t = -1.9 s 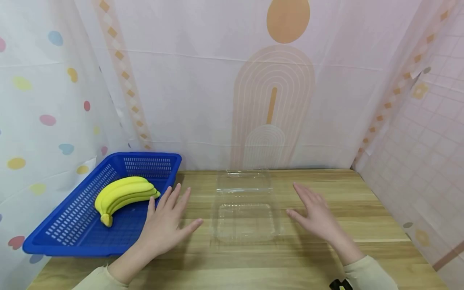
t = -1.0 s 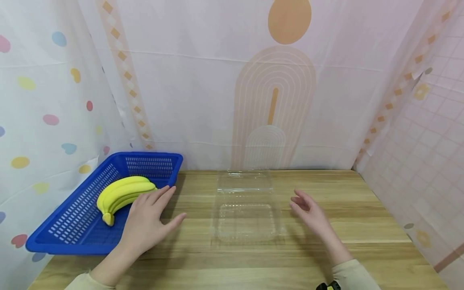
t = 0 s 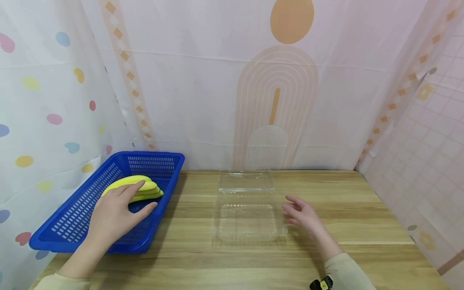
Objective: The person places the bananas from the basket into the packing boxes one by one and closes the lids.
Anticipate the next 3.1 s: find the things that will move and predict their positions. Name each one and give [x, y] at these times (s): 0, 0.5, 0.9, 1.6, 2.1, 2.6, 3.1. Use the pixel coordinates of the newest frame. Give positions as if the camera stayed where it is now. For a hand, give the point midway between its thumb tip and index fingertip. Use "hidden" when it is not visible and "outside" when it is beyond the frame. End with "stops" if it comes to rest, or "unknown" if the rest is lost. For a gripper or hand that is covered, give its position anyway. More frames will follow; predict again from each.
left hand: [142, 194] [131, 186] [127, 175] [128, 163] [133, 162] [138, 168] [140, 173]

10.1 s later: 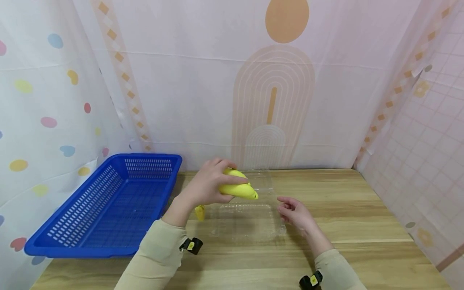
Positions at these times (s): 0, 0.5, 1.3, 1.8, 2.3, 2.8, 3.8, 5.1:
bunch of yellow bananas: [226, 187] [241, 195] [247, 209] [248, 212] [248, 212] [248, 211] stops
left hand: [230, 189] [244, 198] [250, 212] [251, 214] [252, 211] [253, 208] [228, 195] [195, 184]
right hand: [267, 203] [267, 202] [267, 202] [267, 202] [267, 202] [267, 202] [270, 201] [273, 188]

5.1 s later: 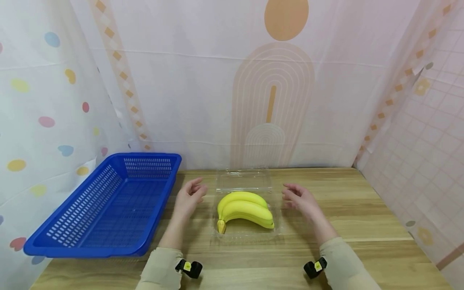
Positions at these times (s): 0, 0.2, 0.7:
right hand: [273, 187] [272, 184] [270, 177]

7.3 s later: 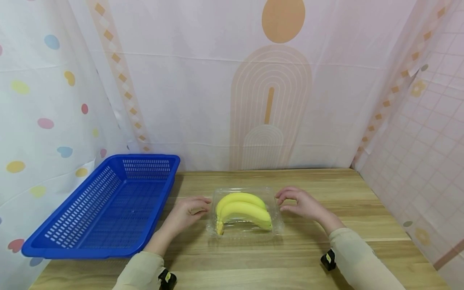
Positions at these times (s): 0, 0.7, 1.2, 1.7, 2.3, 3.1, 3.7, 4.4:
left hand: [198, 211] [199, 212] [200, 212] [198, 211] [196, 215] [199, 219] [200, 220] [201, 224]
right hand: [268, 207] [269, 206] [269, 208] [272, 205] [273, 208] [271, 211] [268, 215] [267, 220]

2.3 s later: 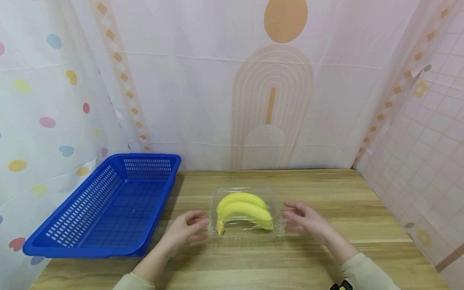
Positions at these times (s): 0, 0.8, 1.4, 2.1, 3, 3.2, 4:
left hand: [197, 215] [200, 219] [201, 220] [202, 224] [202, 226] [202, 225] [202, 221]
right hand: [274, 208] [271, 212] [269, 215] [268, 220] stops

